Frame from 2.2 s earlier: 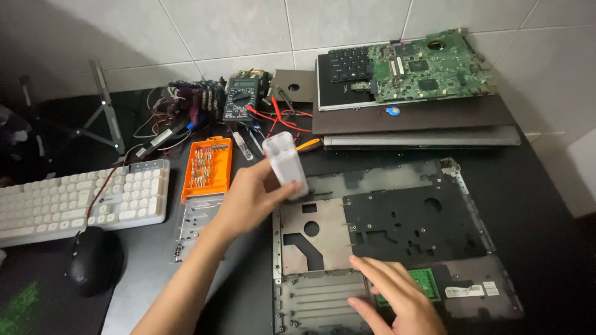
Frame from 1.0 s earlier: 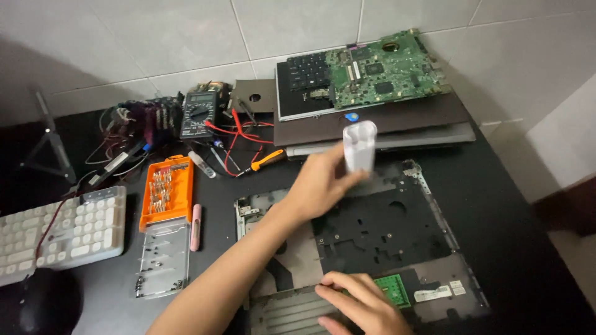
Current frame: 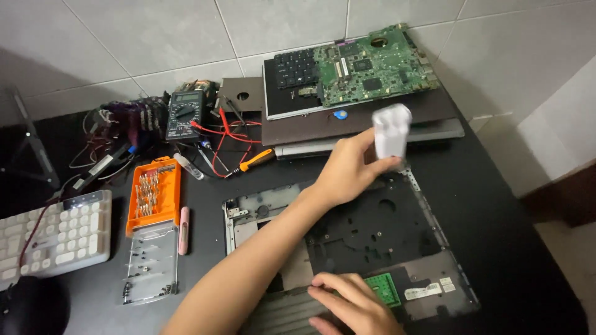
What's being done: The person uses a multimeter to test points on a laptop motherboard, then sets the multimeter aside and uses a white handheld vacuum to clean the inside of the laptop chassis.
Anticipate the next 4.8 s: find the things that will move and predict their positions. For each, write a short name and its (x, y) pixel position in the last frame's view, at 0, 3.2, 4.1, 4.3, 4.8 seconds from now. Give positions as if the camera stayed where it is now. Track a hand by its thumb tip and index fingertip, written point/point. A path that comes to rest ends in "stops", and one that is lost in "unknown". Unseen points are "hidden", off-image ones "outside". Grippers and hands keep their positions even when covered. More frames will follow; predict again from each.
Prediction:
white handheld vacuum cleaner: (391, 134) (361, 233) (316, 323) outside (282, 326)
left hand: (400, 161)/(396, 150) (372, 259)/(370, 238) outside/(333, 299) outside/(314, 300) outside/(295, 316)
right hand: (313, 316)/(308, 292) outside/(331, 307) outside/(339, 295) outside/(332, 301) outside/(340, 307)

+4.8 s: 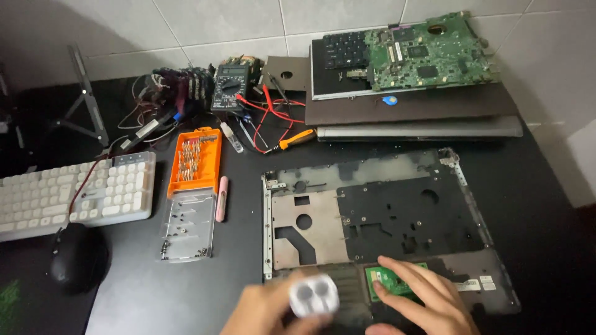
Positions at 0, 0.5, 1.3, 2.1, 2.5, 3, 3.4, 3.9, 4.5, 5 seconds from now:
white handheld vacuum cleaner: (314, 297) (345, 271) (327, 310) (264, 310) (264, 331) (317, 314) (354, 291) (326, 284) (296, 307) (285, 304)
left hand: (329, 316)/(326, 289) (355, 294)/(359, 270) (321, 316)/(336, 277) (284, 327)/(281, 307) outside/(287, 310) (322, 330)/(337, 289) (357, 309)/(364, 279) (326, 298)/(327, 271) (309, 325)/(313, 300) (301, 325)/(300, 299)

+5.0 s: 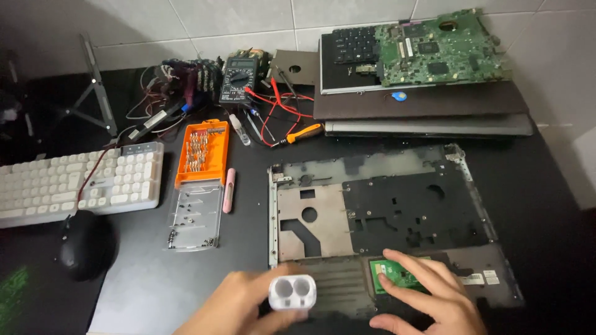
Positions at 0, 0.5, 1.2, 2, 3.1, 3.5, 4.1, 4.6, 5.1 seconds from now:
white handheld vacuum cleaner: (292, 294) (283, 316) (336, 282) (353, 273) (352, 268) (374, 287) (391, 286) (409, 296) (413, 312)
left hand: (308, 315)/(307, 290) (288, 330)/(300, 286) (327, 293)/(341, 259) (356, 289)/(361, 266) (364, 283)/(363, 266) (380, 321)/(385, 286) (390, 308)/(378, 284) (400, 314)/(397, 284) (408, 333)/(403, 300)
right hand: (370, 319)/(375, 277) (371, 318)/(376, 277) (370, 320)/(375, 277) (372, 319)/(374, 276) (372, 319)/(375, 277) (378, 318)/(384, 290) (377, 327)/(389, 272) (381, 314)/(401, 246) (380, 332)/(404, 241)

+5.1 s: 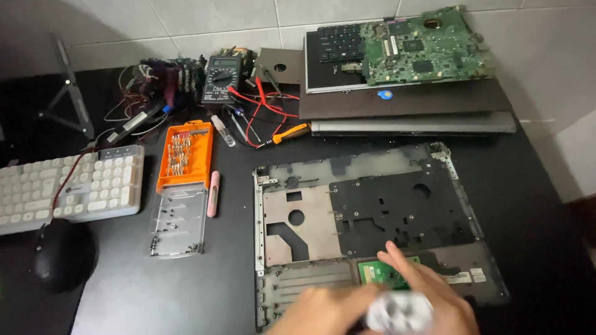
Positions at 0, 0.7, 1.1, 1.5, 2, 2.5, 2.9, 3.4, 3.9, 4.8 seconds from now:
white handheld vacuum cleaner: (400, 314) (347, 281) (340, 301) (311, 284) (272, 291) (237, 290) (249, 308) (270, 297) (304, 273) (344, 278)
left hand: outside/(391, 301) (343, 295)/(344, 268) (348, 332)/(357, 308) (319, 306)/(326, 273) (290, 307)/(284, 281) (259, 315)/(248, 305) (268, 326)/(268, 290) (290, 317)/(285, 287) (320, 295)/(314, 271) (354, 318)/(348, 289)
right hand: (370, 333)/(392, 240) (361, 325)/(370, 275) (364, 322)/(369, 273) (360, 325)/(370, 276) (360, 322)/(368, 276) (361, 323)/(368, 277) (361, 321)/(366, 278) (361, 323)/(366, 276) stops

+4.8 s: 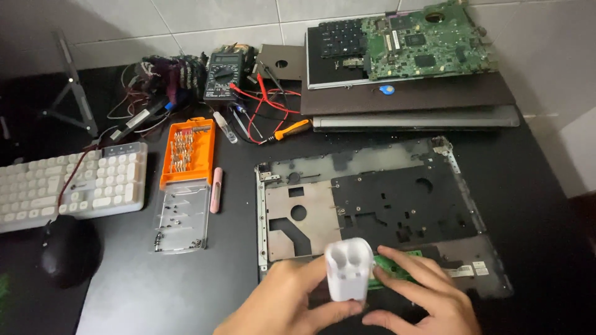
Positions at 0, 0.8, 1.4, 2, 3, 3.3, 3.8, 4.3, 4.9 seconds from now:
white handheld vacuum cleaner: (348, 270) (330, 289) (344, 275) (350, 272) (296, 286) (290, 283) (279, 297) (264, 316) (262, 307)
left hand: (358, 309)/(352, 281) (340, 322)/(352, 276) (355, 300)/(359, 270) (347, 283)/(355, 252) (313, 320)/(309, 301) (304, 312)/(302, 281) (292, 331)/(296, 301) outside/(283, 309) (281, 333)/(280, 299)

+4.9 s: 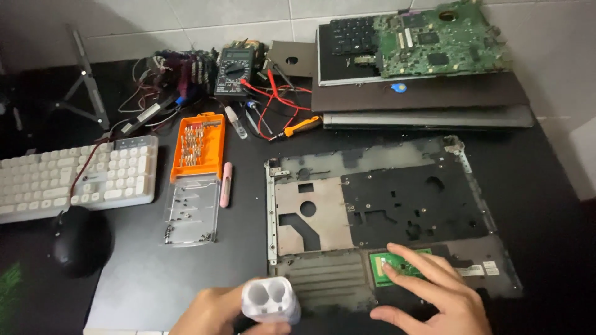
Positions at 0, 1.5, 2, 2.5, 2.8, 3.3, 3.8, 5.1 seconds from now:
white handheld vacuum cleaner: (270, 301) (326, 264) (328, 282) (326, 277) (332, 274) (350, 293) (286, 219) (258, 157)
left hand: (289, 327)/(288, 295) (332, 285)/(333, 261) (338, 296)/(340, 266) (340, 306)/(339, 273) (339, 294)/(336, 265) (355, 314)/(356, 283) (302, 246)/(303, 235) (279, 181)/(273, 166)

